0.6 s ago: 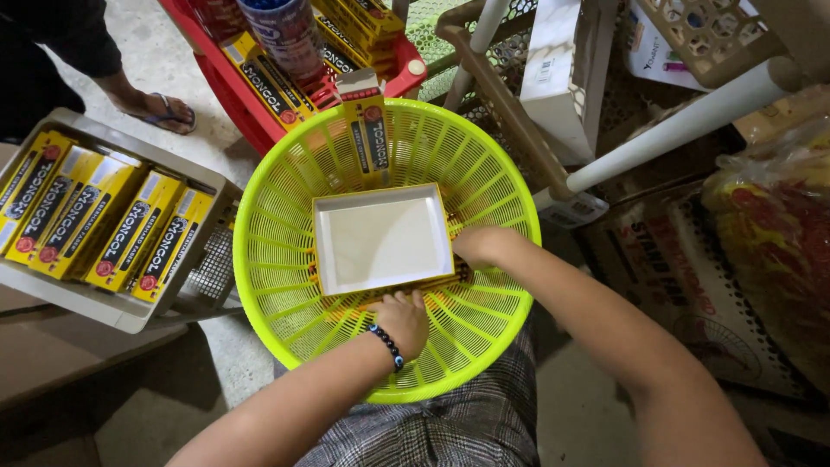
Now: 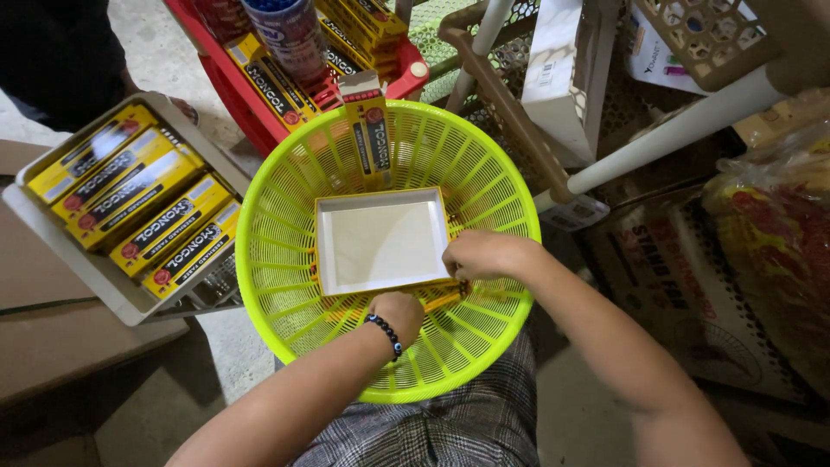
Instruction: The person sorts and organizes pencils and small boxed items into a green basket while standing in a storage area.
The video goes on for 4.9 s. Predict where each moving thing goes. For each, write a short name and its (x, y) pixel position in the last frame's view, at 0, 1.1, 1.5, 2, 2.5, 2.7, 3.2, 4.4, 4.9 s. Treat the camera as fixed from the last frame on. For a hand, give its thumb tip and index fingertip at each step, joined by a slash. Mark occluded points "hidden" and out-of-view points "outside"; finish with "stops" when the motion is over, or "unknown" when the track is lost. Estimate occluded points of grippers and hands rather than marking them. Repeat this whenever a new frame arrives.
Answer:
yellow pencil with red eraser: (456, 284) (415, 80) (374, 58) (362, 51) (354, 35) (356, 34) (362, 26) hidden hidden
open yellow Mongol pencil box: (370, 136) (370, 136) (370, 136) (370, 136) (370, 136) (370, 136) (381, 140) (382, 148) (388, 153)
left hand: (407, 320)/(403, 316) (391, 125)/(388, 108) (371, 85)/(369, 71) (364, 84)/(357, 75) (354, 77)/(349, 61) (355, 77)/(348, 56) (361, 96)/(359, 82) (363, 122)/(356, 95) (367, 127)/(351, 103)
right hand: (466, 277)/(460, 273) (403, 111)/(409, 90) (378, 74)/(383, 56) (365, 70)/(371, 51) (357, 53)/(363, 23) (359, 50)/(361, 19) (365, 54)/(372, 27) (394, 135)/(377, 116) (422, 126)/(425, 109)

